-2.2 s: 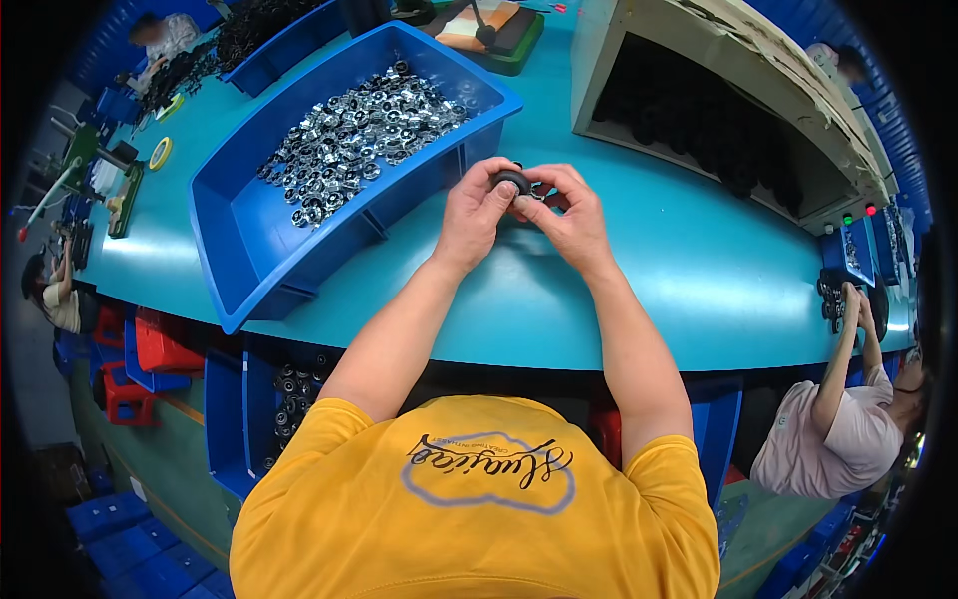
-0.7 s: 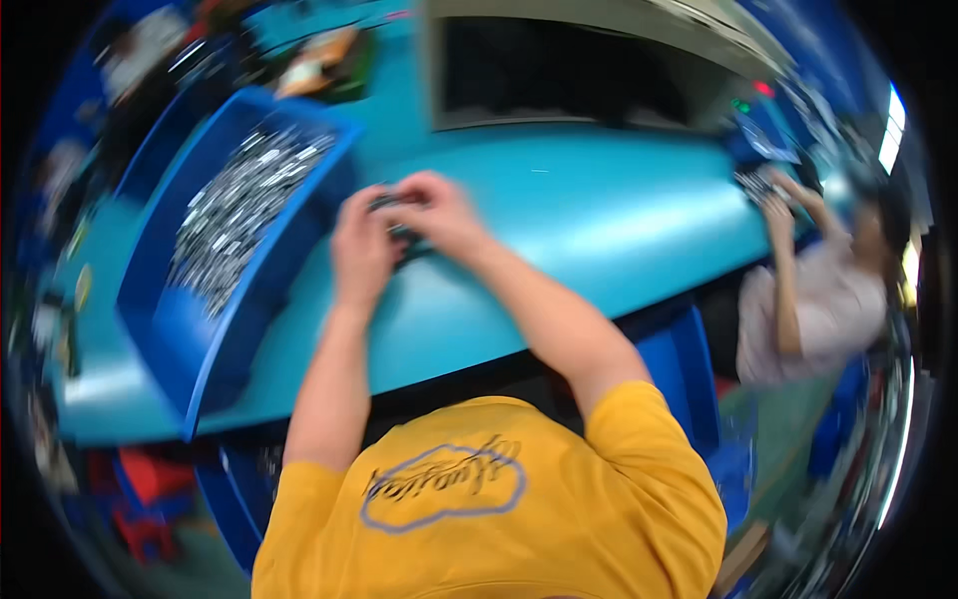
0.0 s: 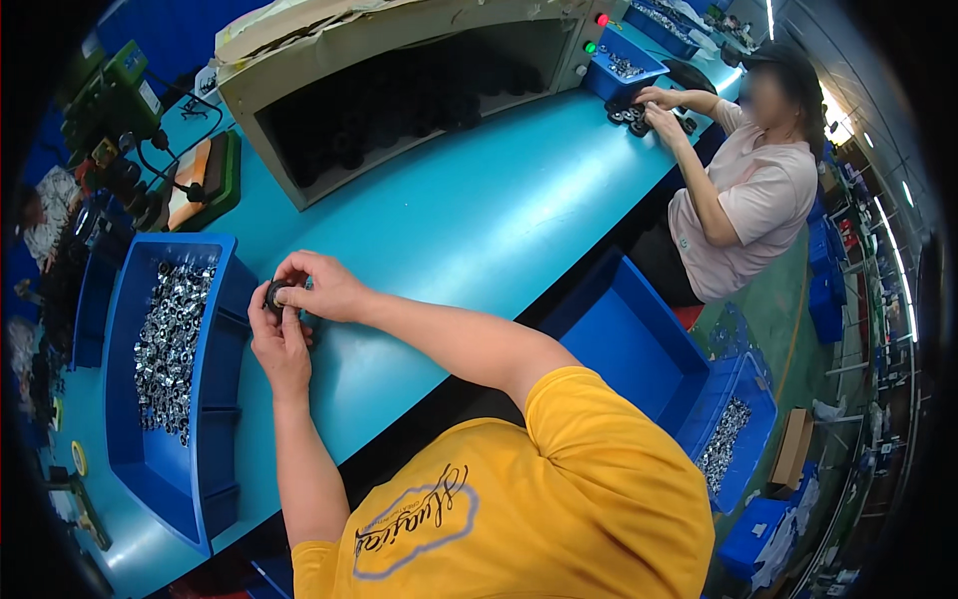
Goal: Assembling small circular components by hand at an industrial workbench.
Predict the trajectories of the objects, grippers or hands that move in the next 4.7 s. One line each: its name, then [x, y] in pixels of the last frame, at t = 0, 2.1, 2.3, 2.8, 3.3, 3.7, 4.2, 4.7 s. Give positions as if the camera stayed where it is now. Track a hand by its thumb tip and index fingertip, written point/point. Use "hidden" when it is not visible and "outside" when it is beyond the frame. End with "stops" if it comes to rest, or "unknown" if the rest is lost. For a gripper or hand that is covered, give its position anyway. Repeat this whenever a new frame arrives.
black toy wheel with chrome hub: [278, 297] [290, 295] [286, 301] [282, 297] [268, 304] [290, 294] [282, 313] [286, 389]
left hand: [288, 305]/[272, 283] [306, 304]/[281, 279] [304, 307]/[280, 285] [301, 307]/[286, 284] [247, 304]/[277, 291] [289, 303]/[283, 279] [297, 317]/[279, 296] [305, 397]/[272, 371]
right hand: [282, 301]/[284, 288] [288, 271]/[285, 280] [287, 277]/[284, 284] [285, 275]/[286, 277] [292, 251]/[296, 259] [291, 286]/[290, 282] [283, 294]/[288, 289] [286, 261]/[292, 262]

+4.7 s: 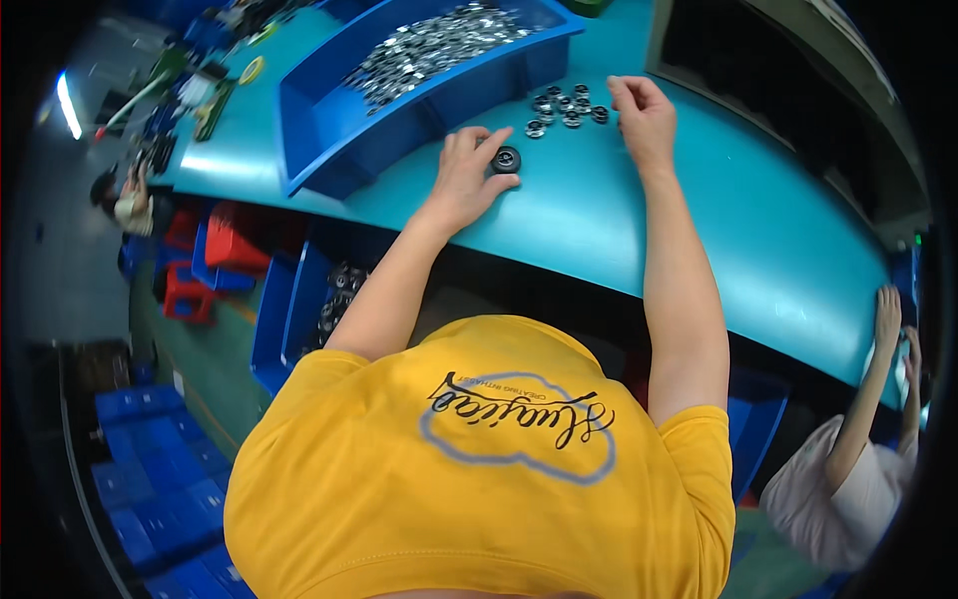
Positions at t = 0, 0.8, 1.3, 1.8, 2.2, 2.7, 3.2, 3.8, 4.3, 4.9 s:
black toy wheel with chrome hub: [506, 159] [482, 154] [470, 161] [462, 159] stops
black rubber tire: [625, 122] [625, 122] [625, 122] [607, 148] [559, 185] [537, 188] [546, 194] [544, 195] [538, 197] [552, 197]
left hand: [511, 181]/[509, 136] [481, 172]/[470, 140] [475, 169]/[471, 152] [524, 192]/[528, 173] [559, 208]/[559, 198] [528, 191]/[533, 196] [536, 204]/[534, 208] [538, 208]/[533, 209] [541, 216]/[532, 210] [552, 220]/[549, 208]
right hand: [610, 82]/[611, 89] [670, 81]/[669, 89] [641, 142]/[651, 127] [604, 165]/[614, 163] [564, 194]/[567, 197] [540, 201]/[541, 199] [541, 211]/[553, 216] [540, 209]/[552, 218] [544, 205]/[551, 212] [560, 203]/[559, 212]

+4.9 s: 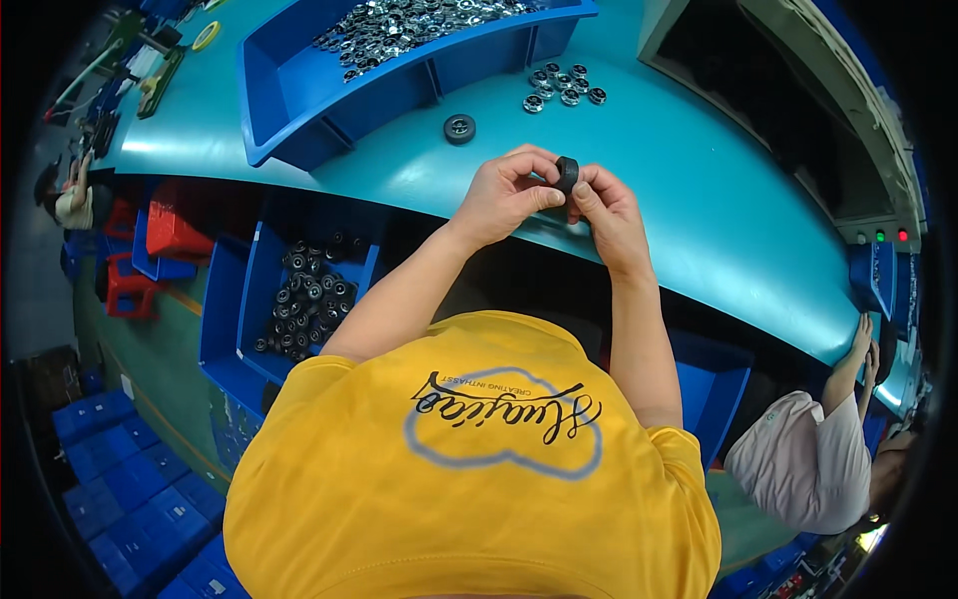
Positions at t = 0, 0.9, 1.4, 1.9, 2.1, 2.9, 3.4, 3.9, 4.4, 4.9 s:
black rubber tire: [566, 175] [553, 160] [548, 154] [544, 158] [543, 160] [537, 146] [542, 148] stops
chrome wheel hub: [597, 96] [597, 96] [597, 96] [597, 96] [597, 96] [568, 149] [548, 148] [547, 157] [539, 162] [544, 154]
left hand: [561, 199]/[557, 186] [534, 154]/[546, 159] [543, 157]/[547, 160] [533, 149]/[543, 168] [533, 152]/[540, 166] [523, 138]/[536, 143] [533, 146]/[546, 144] [546, 159]/[553, 141] [542, 156]/[545, 148] [540, 156]/[551, 139]
right hand: [573, 182]/[567, 190] [550, 182]/[556, 174] [560, 181]/[562, 164] [548, 184]/[554, 173] [555, 172]/[560, 162] [577, 142]/[566, 137] [558, 145]/[561, 137] [552, 154]/[553, 144] [545, 173]/[548, 155] [548, 166]/[553, 150]

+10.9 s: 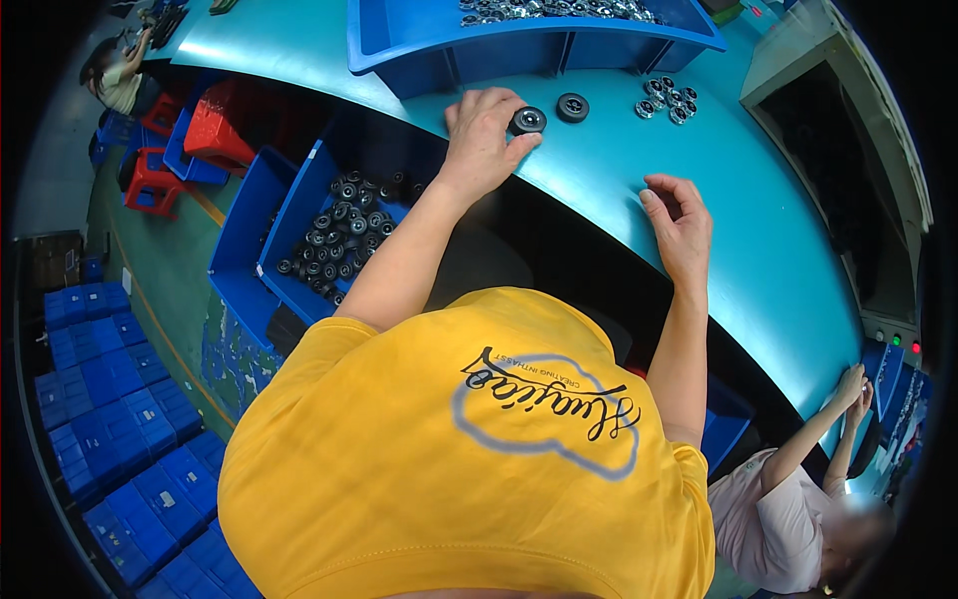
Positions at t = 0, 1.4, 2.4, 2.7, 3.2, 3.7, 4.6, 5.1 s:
black toy wheel with chrome hub: [572, 108] [570, 107] [573, 107] [574, 109] [574, 105] [808, 202] [829, 379] [829, 380]

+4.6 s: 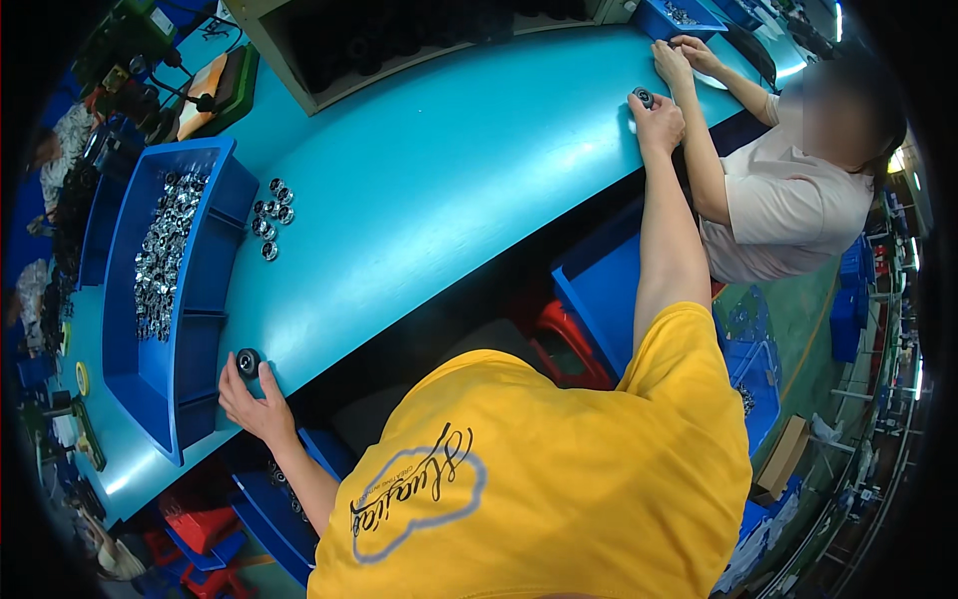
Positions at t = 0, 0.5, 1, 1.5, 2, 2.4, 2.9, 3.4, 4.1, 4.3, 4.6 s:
black toy wheel with chrome hub: [642, 99] [644, 99] [644, 102] [645, 102] [647, 100] [647, 101] [644, 101] [640, 102] [640, 104] [641, 105] [601, 92]
right hand: [632, 99]/[651, 101] [632, 97]/[653, 100] [631, 100]/[653, 102] [635, 101]/[654, 102] [636, 100]/[658, 97] [635, 101]/[657, 96] [633, 102]/[655, 99] [632, 104]/[652, 97] [625, 102]/[647, 98] [626, 103]/[646, 99] [582, 96]/[600, 82]

